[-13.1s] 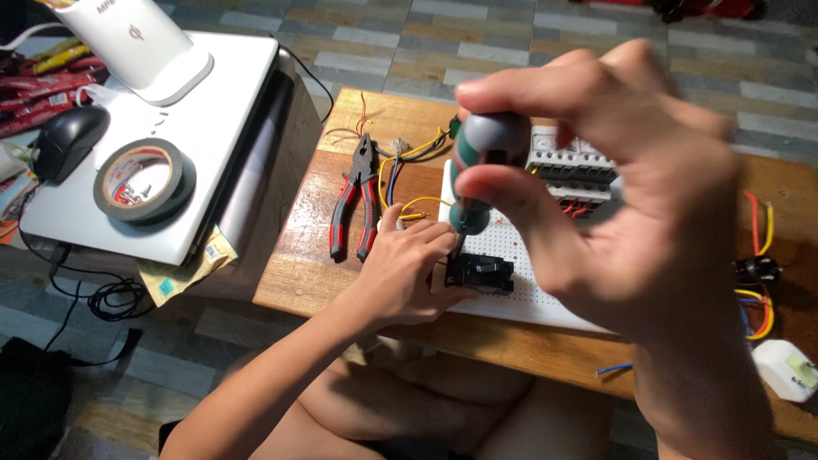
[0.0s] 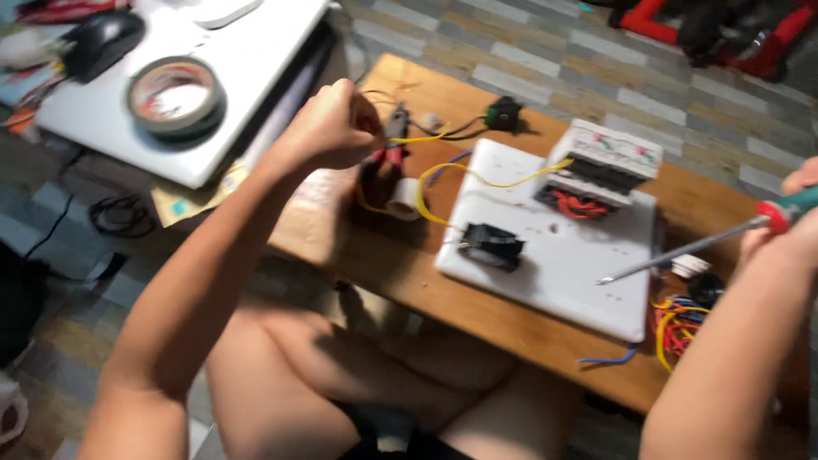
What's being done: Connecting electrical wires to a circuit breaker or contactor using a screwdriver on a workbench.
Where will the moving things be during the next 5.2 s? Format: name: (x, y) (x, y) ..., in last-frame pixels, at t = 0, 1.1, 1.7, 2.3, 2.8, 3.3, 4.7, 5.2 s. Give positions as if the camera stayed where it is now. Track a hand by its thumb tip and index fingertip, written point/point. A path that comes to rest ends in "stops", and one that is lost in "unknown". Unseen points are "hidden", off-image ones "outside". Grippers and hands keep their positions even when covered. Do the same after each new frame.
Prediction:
green and red screwdriver: (748, 224) (777, 225) (761, 226) (759, 240) (662, 167) (771, 171) outside outside
yellow wire attached to white socket: (381, 143) hidden (395, 161) stops
small metal screw: hidden hidden hidden (540, 196) (539, 111) (579, 146) hidden hidden
left hand: (369, 148)/(375, 148) (439, 157)/(440, 157) (519, 94)/(523, 91) (562, 150)/(557, 161) (536, 115)/(550, 120) (573, 154)/(576, 155) (654, 308)/(668, 311) (714, 284)/(715, 297)
right hand: outside outside outside outside (613, 182)/(624, 127) (707, 167)/(751, 122) outside unknown

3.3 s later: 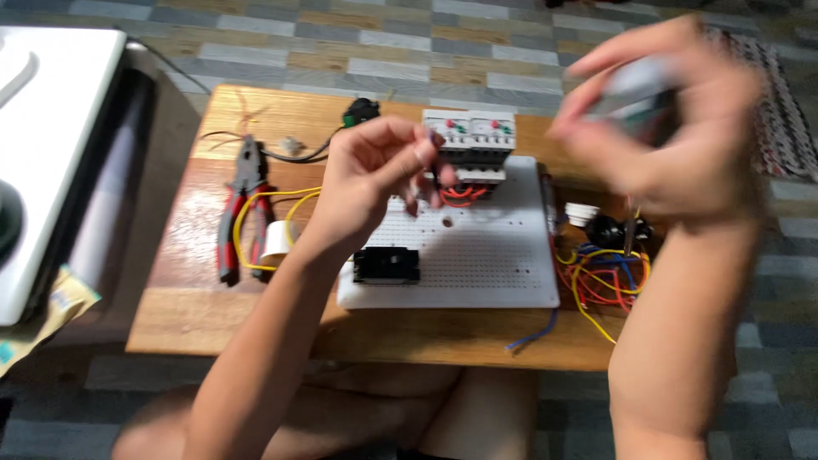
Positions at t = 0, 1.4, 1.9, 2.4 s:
green and red screwdriver: (635, 118) outside (809, 172) (795, 166)
left hand: (430, 150)/(436, 147) (587, 262)/(600, 261) (628, 232)/(636, 241) (583, 222)/(605, 205)
right hand: (576, 125)/(600, 68) outside unknown

